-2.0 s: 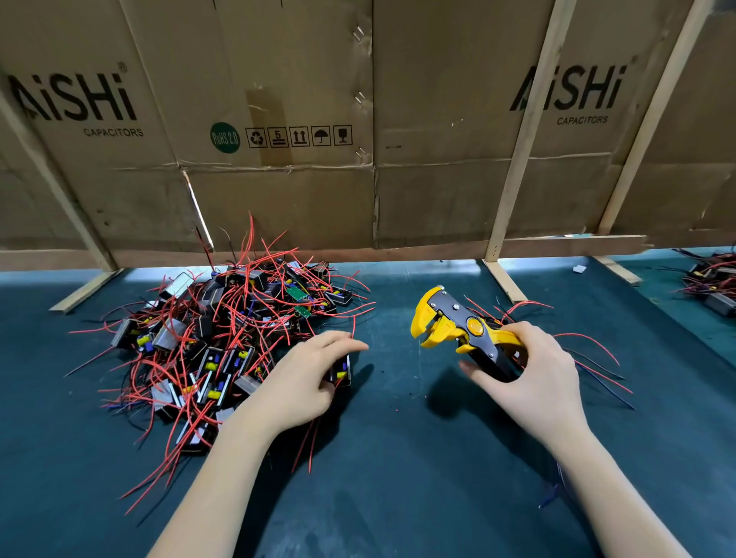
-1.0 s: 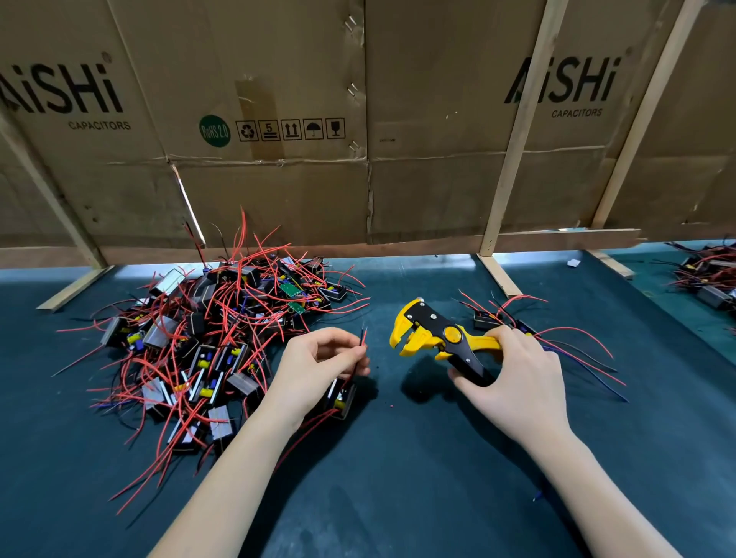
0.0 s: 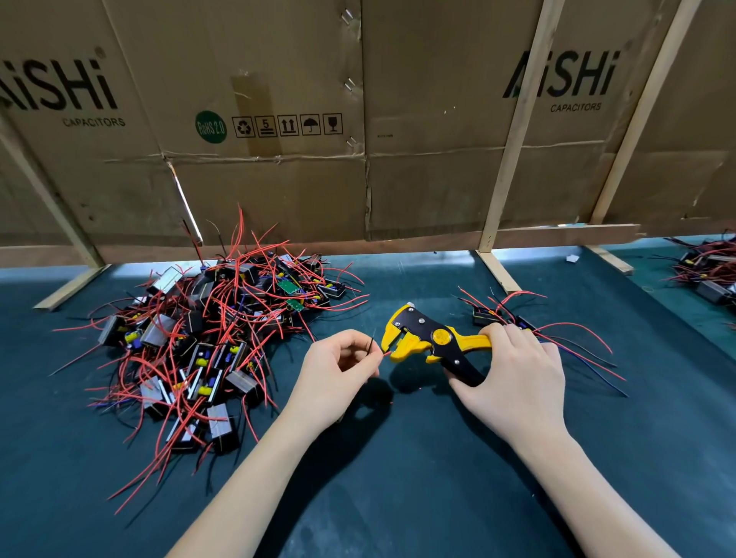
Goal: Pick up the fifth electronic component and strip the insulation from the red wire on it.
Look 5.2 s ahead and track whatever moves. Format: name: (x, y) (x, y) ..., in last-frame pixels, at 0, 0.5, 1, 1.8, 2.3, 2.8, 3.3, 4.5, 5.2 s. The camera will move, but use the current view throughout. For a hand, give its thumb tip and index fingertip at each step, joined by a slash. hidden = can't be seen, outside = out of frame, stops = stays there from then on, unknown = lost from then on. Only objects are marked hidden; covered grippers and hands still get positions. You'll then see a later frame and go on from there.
yellow and black wire stripper: (437, 339) (438, 338) (440, 333) (440, 333) (439, 334) (440, 334) (458, 324) (436, 336) (435, 338)
small black component with red wires: (356, 409) (353, 407) (354, 406) (358, 406) (358, 406) (354, 408) (340, 410) (350, 411) (347, 410)
right hand: (454, 372)/(487, 348) (454, 366)/(487, 350) (462, 355)/(492, 342) (454, 355)/(490, 345) (453, 357)/(489, 349) (453, 364)/(494, 371) (460, 352)/(503, 345) (451, 362)/(485, 340) (453, 358)/(486, 351)

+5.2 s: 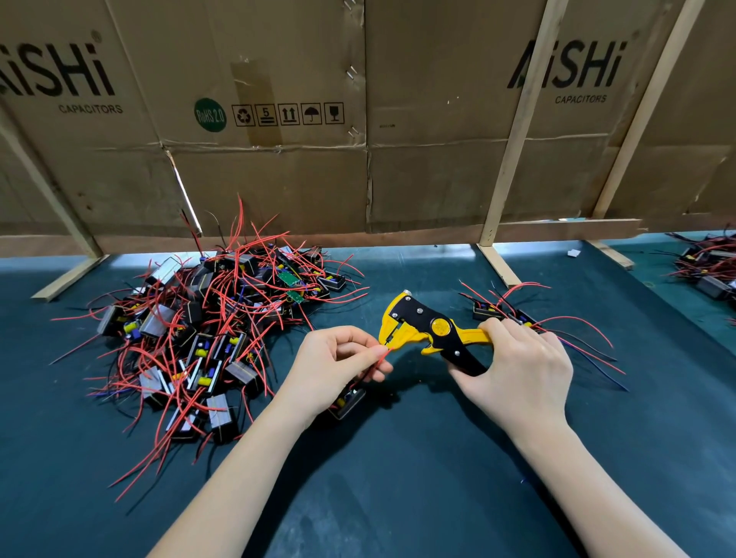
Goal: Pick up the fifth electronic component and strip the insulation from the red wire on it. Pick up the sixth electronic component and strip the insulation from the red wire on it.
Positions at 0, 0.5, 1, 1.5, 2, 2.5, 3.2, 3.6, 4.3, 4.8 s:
yellow and black wire stripper: (436, 330) (435, 333) (434, 334) (450, 325) (524, 290) (461, 325) (512, 301) (463, 314) (469, 308) (473, 308)
small black component with red wires: (347, 402) (344, 402) (342, 407) (322, 412) (463, 362) (475, 351) (489, 339) (513, 349) (572, 374) (572, 374)
left hand: (383, 351)/(380, 357) (382, 352)/(378, 360) (379, 354)/(375, 362) (370, 354)/(370, 368) (428, 380)/(427, 320) (290, 328)/(292, 293) (293, 325)/(290, 290) (255, 301)/(246, 288) (235, 295)/(237, 291) (225, 310)/(218, 316)
right hand: (453, 351)/(486, 344) (446, 363)/(483, 358) (451, 371)/(489, 375) (451, 349)/(492, 337) (500, 312)/(533, 322) (471, 359)/(507, 339) (500, 332)/(552, 318) (462, 342)/(492, 320) (451, 347)/(475, 340) (456, 345)/(483, 339)

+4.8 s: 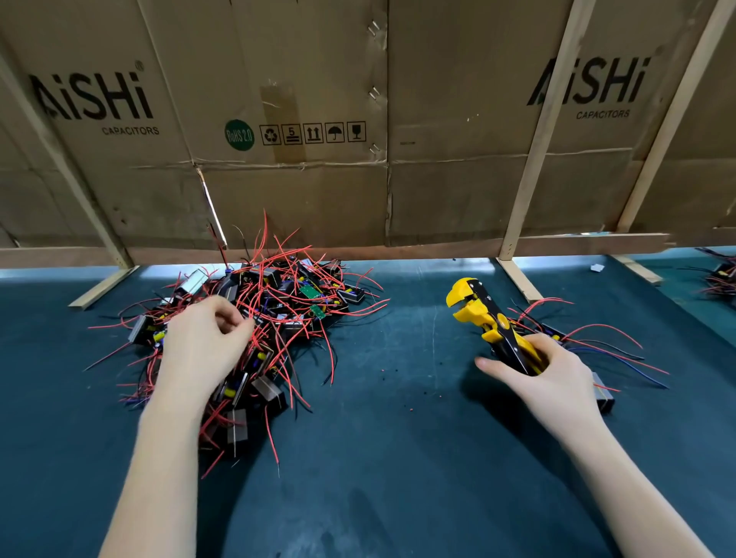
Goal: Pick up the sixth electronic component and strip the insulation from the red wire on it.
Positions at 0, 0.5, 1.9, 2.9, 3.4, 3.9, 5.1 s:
yellow and black wire stripper: (495, 323) (488, 326) (506, 323) (504, 323) (494, 327) (480, 339) (454, 349)
small black component with red wires: (251, 362) (258, 356) (226, 275) (366, 338) (376, 405) (378, 405) (394, 409)
left hand: (249, 321)/(243, 327) (275, 355)/(249, 360) (224, 266)/(233, 256) (355, 341)/(355, 321) (379, 392)/(390, 401) (392, 377)/(393, 387) (400, 373)/(401, 382)
right hand: (478, 361)/(505, 355) (474, 365)/(502, 358) (477, 360)/(485, 358) (486, 351)/(500, 355) (482, 357)/(495, 344) (488, 366)/(529, 345) (474, 363)/(511, 356)

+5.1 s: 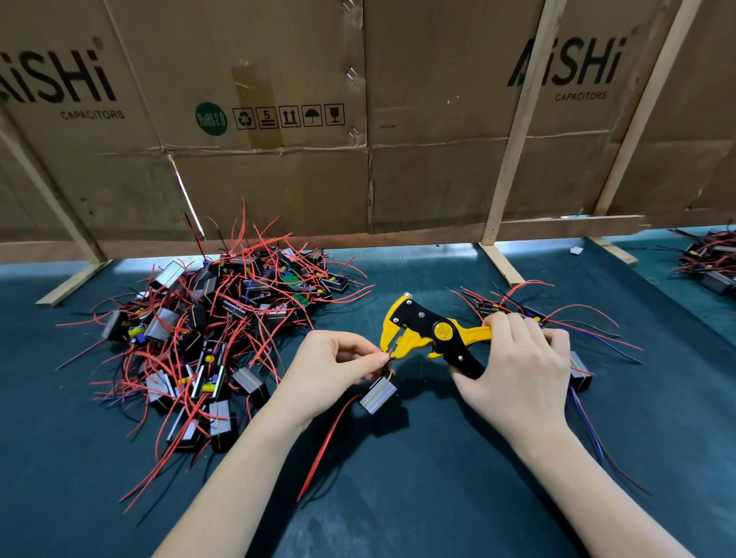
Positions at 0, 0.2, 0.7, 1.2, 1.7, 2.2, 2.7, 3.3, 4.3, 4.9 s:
yellow and black wire stripper: (438, 334) (437, 335) (438, 334) (441, 334) (438, 338) (437, 339) (436, 341) (433, 348) (446, 335) (447, 335)
small black component with red wires: (377, 395) (378, 396) (378, 392) (383, 393) (380, 396) (378, 397) (374, 400) (372, 405) (359, 390) (346, 392)
left hand: (385, 359)/(386, 368) (384, 359)/(385, 367) (384, 356)/(386, 363) (384, 366)/(387, 371) (380, 368)/(383, 374) (381, 369)/(383, 374) (377, 373)/(380, 376) (377, 377)/(378, 382) (357, 364)/(361, 368) (361, 346)/(368, 351)
right hand: (458, 346)/(493, 338) (458, 348)/(493, 342) (459, 352)/(494, 348) (462, 347)/(498, 345) (459, 352)/(493, 345) (454, 356)/(490, 350) (450, 362)/(489, 355) (448, 373)/(489, 373) (448, 360)/(491, 351) (445, 359)/(488, 351)

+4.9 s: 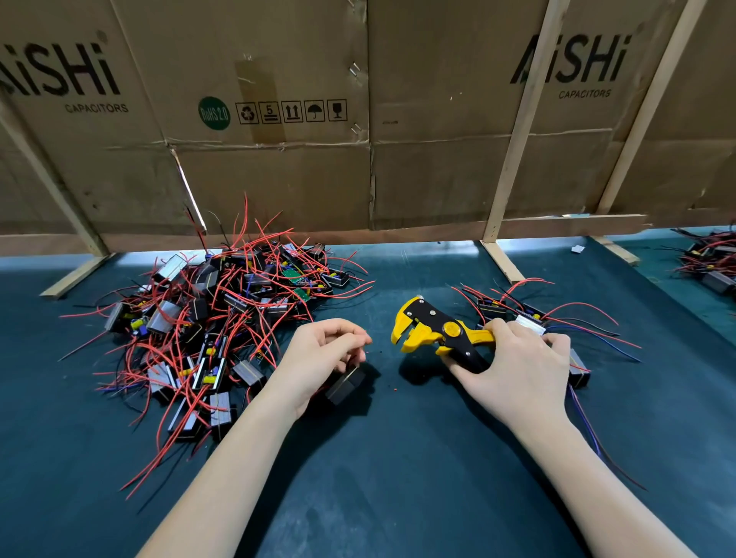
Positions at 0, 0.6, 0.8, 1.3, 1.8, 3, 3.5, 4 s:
small black component with red wires: (345, 385) (337, 386) (330, 395) (330, 392) (337, 407) (374, 398) stops
left hand: (361, 340)/(368, 345) (360, 343)/(366, 353) (362, 341)/(368, 351) (344, 339)/(360, 343) (328, 381)/(336, 359) (382, 362)/(385, 375) stops
right hand: (445, 354)/(487, 347) (443, 356)/(483, 347) (443, 356)/(482, 347) (445, 356)/(484, 347) (445, 355)/(484, 346) (451, 350)/(485, 335) (449, 342)/(484, 333) (448, 338)/(485, 336)

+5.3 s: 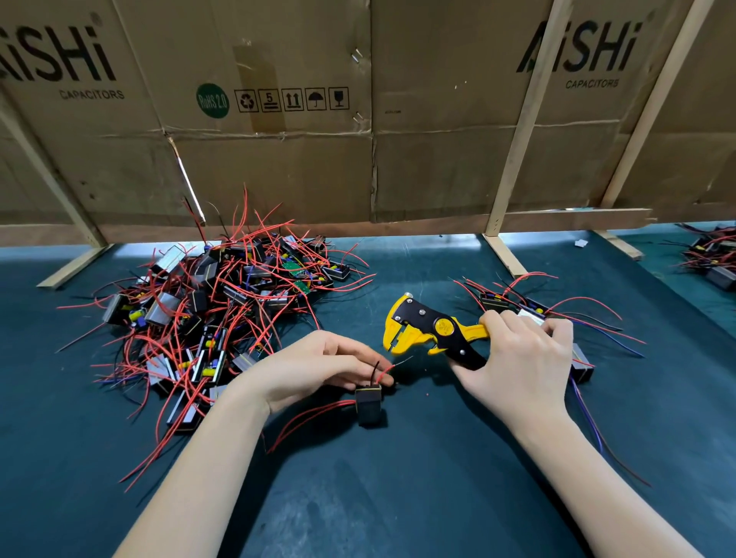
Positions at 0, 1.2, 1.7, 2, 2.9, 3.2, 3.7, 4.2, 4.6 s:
left hand: (371, 373)/(389, 371) (383, 362)/(362, 342) (381, 362)/(361, 348) (383, 367)/(379, 365) (379, 367)/(374, 371) (379, 367)/(375, 374) (378, 368)/(375, 375) (378, 370)/(375, 377) (379, 374)/(377, 379)
right hand: (456, 338)/(491, 339) (448, 342)/(483, 335) (447, 351)/(484, 349) (449, 350)/(486, 350) (446, 341)/(483, 341) (444, 343)/(483, 345) (441, 349)/(483, 352) (438, 360)/(479, 360) (450, 346)/(484, 363)

